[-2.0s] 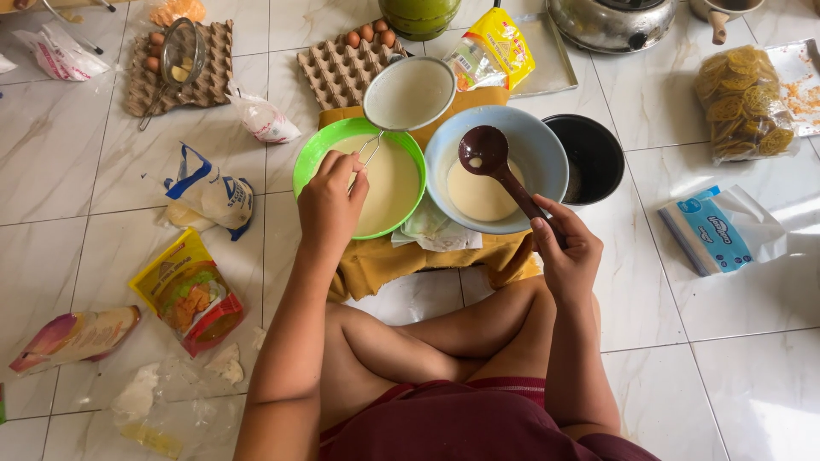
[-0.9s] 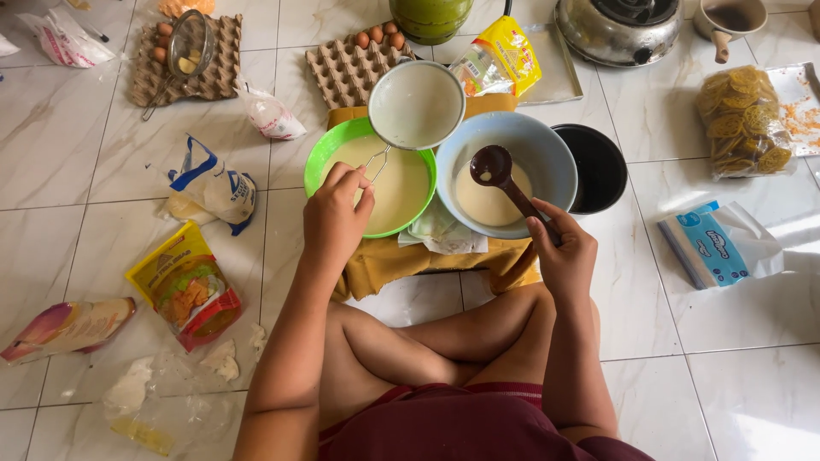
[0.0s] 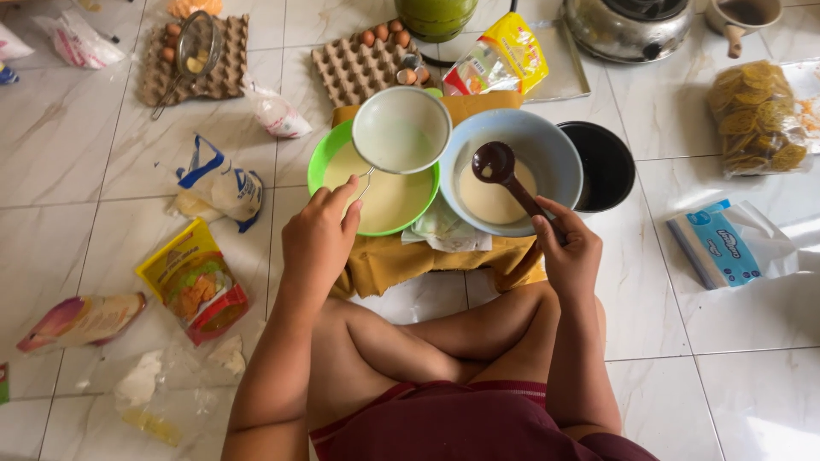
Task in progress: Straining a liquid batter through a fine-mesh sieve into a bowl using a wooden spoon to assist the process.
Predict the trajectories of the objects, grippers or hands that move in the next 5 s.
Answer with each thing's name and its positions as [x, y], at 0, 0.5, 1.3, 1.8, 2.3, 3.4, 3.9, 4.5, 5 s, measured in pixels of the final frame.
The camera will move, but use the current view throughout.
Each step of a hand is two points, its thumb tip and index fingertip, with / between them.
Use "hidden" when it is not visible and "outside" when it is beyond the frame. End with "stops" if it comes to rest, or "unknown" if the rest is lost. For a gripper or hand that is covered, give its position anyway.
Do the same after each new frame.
white fine-mesh sieve with wire handle: [401, 132] [409, 122] [410, 121] [410, 117] [409, 116] [393, 99] [412, 100] [413, 90] [368, 109]
dark brown wooden ladle spoon: [511, 183] [512, 184] [511, 183] [510, 179] [463, 193] [519, 182] [525, 180] [529, 181] [525, 199]
left hand: [358, 207]/[355, 181] [363, 195]/[361, 179] [371, 193]/[370, 179] [374, 190]/[371, 173] [375, 188]/[372, 172] [359, 180]/[355, 159] [380, 170]/[375, 156] [380, 166]/[375, 146] [339, 199]/[331, 175]
right hand: [539, 219]/[541, 199] [540, 219]/[542, 200] [540, 217]/[540, 198] [541, 216]/[543, 196] [499, 226]/[498, 209] [554, 221]/[558, 203] [561, 221]/[563, 203] [562, 220]/[564, 202] [554, 221]/[554, 211]

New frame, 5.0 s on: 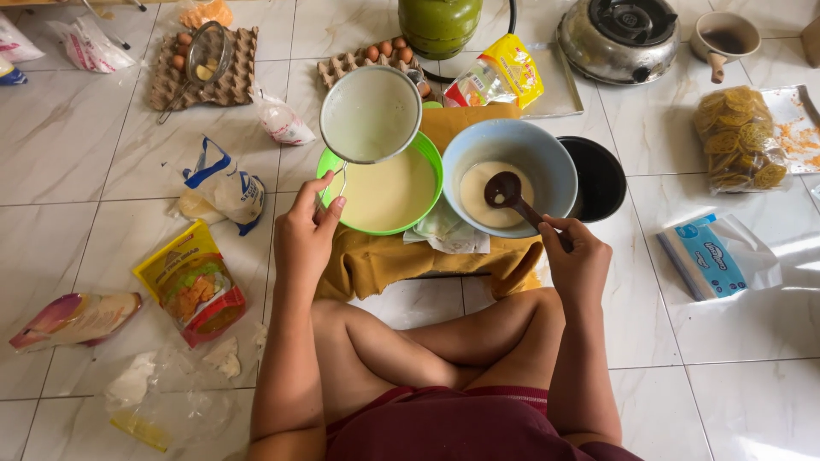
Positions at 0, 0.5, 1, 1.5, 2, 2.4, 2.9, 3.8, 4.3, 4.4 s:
white fine-mesh sieve with wire handle: [370, 117] [384, 153] [392, 158] stops
dark brown wooden ladle spoon: [520, 206] [517, 208] [508, 212] [534, 188] [449, 171] [444, 101] [438, 169] [429, 178] [537, 189] [534, 204]
left hand: [340, 202]/[333, 179] [354, 226]/[349, 205] [357, 229]/[354, 209] stops
right hand: [548, 228]/[548, 217] [543, 233]/[543, 223] [546, 233]/[544, 224] [574, 227]/[575, 212] [480, 215]/[486, 185] [473, 169]/[478, 135] [462, 215]/[459, 193] [462, 222]/[457, 199] [568, 219]/[567, 207] [557, 228]/[558, 217]

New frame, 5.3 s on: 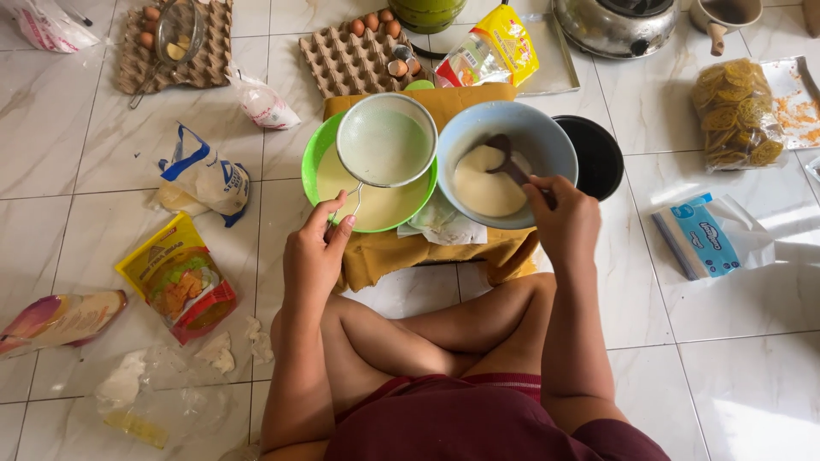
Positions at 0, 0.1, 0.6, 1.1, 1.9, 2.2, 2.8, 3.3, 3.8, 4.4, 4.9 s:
dark brown wooden ladle spoon: [514, 170] [496, 174] [527, 176] [533, 196] [536, 189] [512, 210] [524, 172] [502, 205] [518, 173] [448, 155] [451, 83]
right hand: [528, 189]/[533, 182] [513, 194]/[519, 190] [547, 195]/[551, 190] [563, 213]/[563, 209] [559, 213]/[561, 210] [531, 229]/[536, 227] [543, 194]/[548, 191] [524, 227]/[528, 224] [554, 205]/[556, 191] [477, 207]/[478, 175] [487, 157]/[491, 126]

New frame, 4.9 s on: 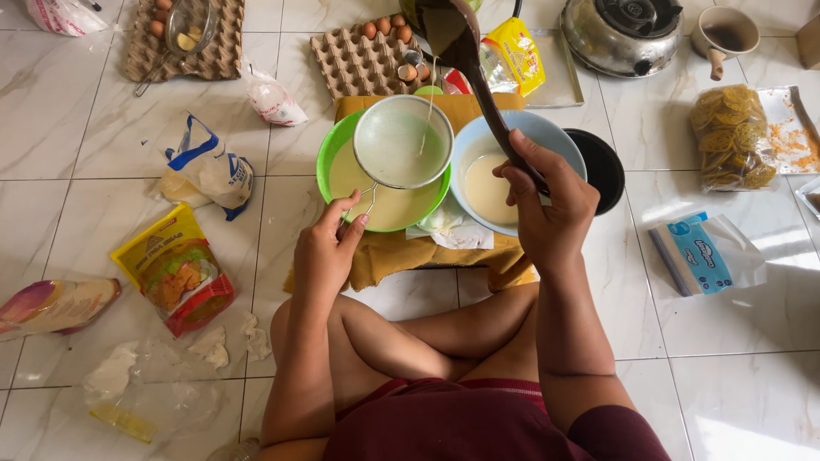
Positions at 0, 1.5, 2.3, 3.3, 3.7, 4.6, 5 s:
dark brown wooden ladle spoon: [479, 87] [517, 191] [572, 168] [457, 163] [446, 164] [446, 174] [433, 172]
right hand: [508, 162]/[516, 131] [538, 212]/[544, 209] [593, 216]/[607, 198] [483, 213]/[484, 189] [480, 213]/[477, 193] [480, 213]/[478, 189] [464, 209]/[459, 190]

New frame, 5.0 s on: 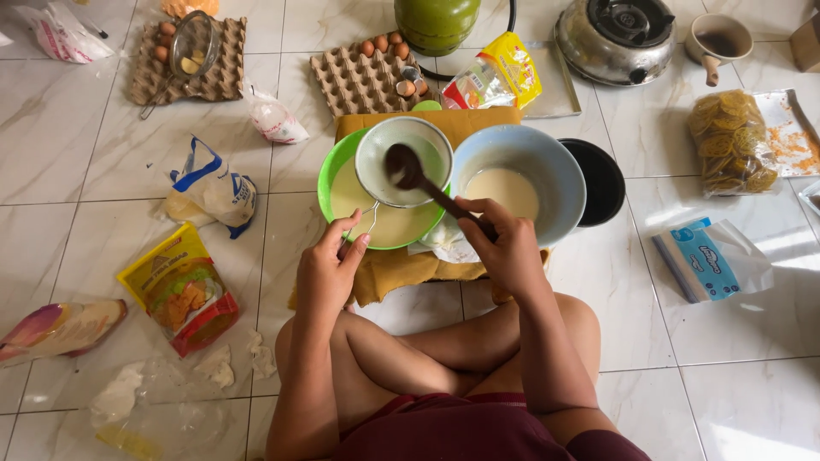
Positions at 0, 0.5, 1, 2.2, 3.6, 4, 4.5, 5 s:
dark brown wooden ladle spoon: [429, 190] [430, 195] [429, 193] [489, 195] [521, 187] [510, 224] [494, 205] [530, 205]
right hand: [461, 225]/[455, 207] [466, 234]/[461, 218] [463, 233]/[459, 214] [520, 230]/[517, 215] [534, 210]/[537, 200] [536, 248]/[537, 240] [510, 230]/[513, 225] [552, 229]/[553, 223]

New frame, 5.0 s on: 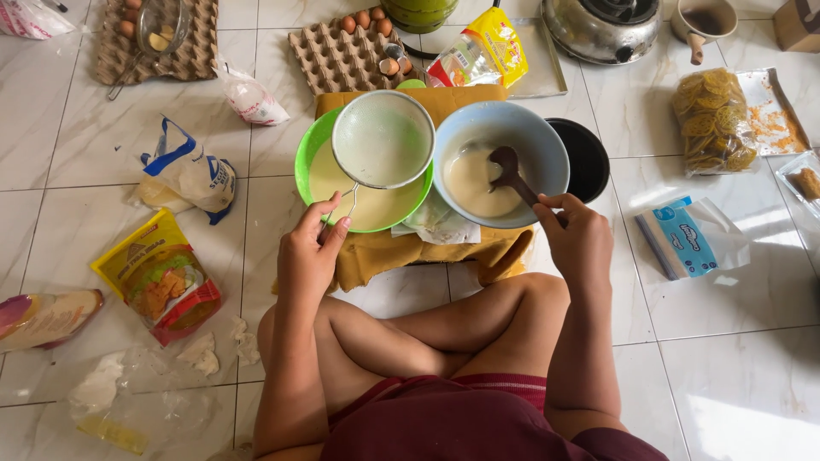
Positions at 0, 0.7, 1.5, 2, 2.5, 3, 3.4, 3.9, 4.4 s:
dark brown wooden ladle spoon: [519, 186] [497, 205] [447, 171] [432, 172] [445, 180] [481, 176] [530, 188] [541, 198] [492, 160]
left hand: [348, 222]/[344, 202] [347, 223]/[343, 206] [351, 223]/[347, 205] [351, 223]/[346, 205] [350, 224]/[348, 203] [347, 220]/[345, 202] [335, 213]/[322, 190] [313, 205]/[290, 187] [396, 242]/[391, 227]
right hand: [540, 209]/[542, 203] [544, 235]/[537, 224] [479, 213]/[482, 184] [461, 223]/[454, 201] [471, 233]/[470, 205] [520, 226]/[516, 199] [560, 226]/[561, 206] [555, 231]/[567, 205] [514, 182]/[529, 146]

